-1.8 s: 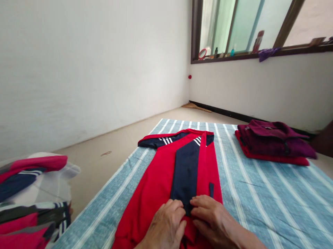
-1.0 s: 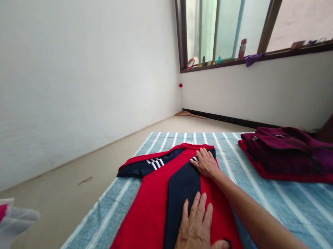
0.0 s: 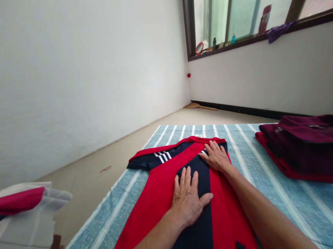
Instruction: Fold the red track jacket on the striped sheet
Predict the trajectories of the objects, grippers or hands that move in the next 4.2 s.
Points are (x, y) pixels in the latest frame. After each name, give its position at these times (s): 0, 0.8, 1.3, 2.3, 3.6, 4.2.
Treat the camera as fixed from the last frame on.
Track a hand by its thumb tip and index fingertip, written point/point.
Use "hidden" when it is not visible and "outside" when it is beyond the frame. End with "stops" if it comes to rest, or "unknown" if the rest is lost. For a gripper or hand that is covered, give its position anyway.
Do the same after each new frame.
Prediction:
red and navy track jacket: (186, 194) (188, 184) (186, 190) stops
right hand: (200, 153)/(205, 144) (221, 132)/(217, 139) (196, 152)/(204, 143) (197, 156)/(205, 146) stops

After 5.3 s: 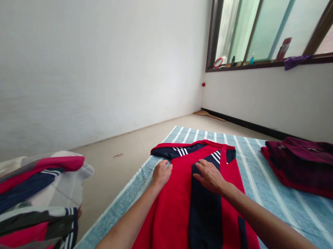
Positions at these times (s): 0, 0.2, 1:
red and navy track jacket: (194, 194) (192, 188) (196, 180)
left hand: (172, 166)/(172, 164) (165, 163)/(165, 162) (162, 152)/(163, 152)
right hand: (195, 175)/(194, 167) (182, 161)/(181, 160) (166, 143)/(166, 142)

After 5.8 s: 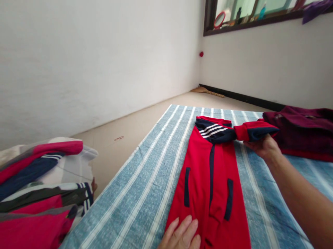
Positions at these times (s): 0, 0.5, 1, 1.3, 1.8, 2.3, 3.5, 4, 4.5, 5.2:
red and navy track jacket: (211, 176) (212, 177) (212, 179) (212, 179) (212, 171) (212, 168) (210, 153) (210, 155) (210, 154) (213, 155)

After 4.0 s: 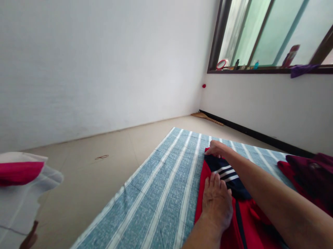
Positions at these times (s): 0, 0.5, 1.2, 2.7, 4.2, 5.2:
red and navy track jacket: (232, 211) (234, 212) (236, 211) (230, 207) (226, 199) (229, 204)
left hand: (229, 190)/(224, 182) (230, 189)/(225, 182) (231, 189)/(224, 180) (225, 186)/(219, 178) (217, 182)/(216, 174) (217, 180)/(218, 176)
right hand: (206, 155)/(210, 155) (207, 155)/(214, 154) (204, 147)/(208, 146) (210, 147)/(208, 146) (217, 149)/(217, 150) (278, 209)/(271, 203)

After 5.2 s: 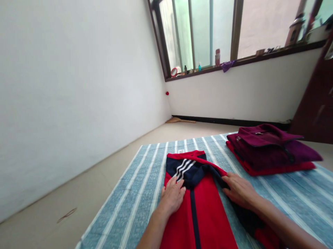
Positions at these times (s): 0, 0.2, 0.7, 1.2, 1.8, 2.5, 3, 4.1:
red and navy track jacket: (194, 204) (193, 203) (194, 198) (194, 199) (195, 198) (195, 199) (194, 199) (195, 195)
left hand: (181, 188)/(183, 182) (176, 171)/(177, 171) (181, 164)/(178, 159) (186, 163)/(180, 158) (188, 163)/(179, 158) unknown
right hand: (226, 188)/(223, 186) (222, 186)/(223, 186) (238, 181)/(236, 184) (240, 168)/(241, 165) (259, 179)/(264, 187) (266, 166)/(266, 160) (205, 184)/(204, 186) (204, 193)/(202, 183)

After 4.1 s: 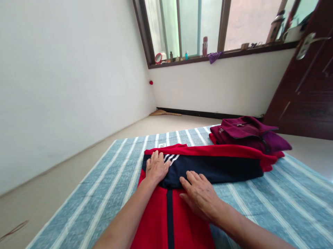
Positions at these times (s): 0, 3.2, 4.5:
red and navy track jacket: (173, 197) hidden (169, 208)
right hand: (183, 193)/(181, 182) (168, 197)/(170, 178) (168, 196)/(168, 181)

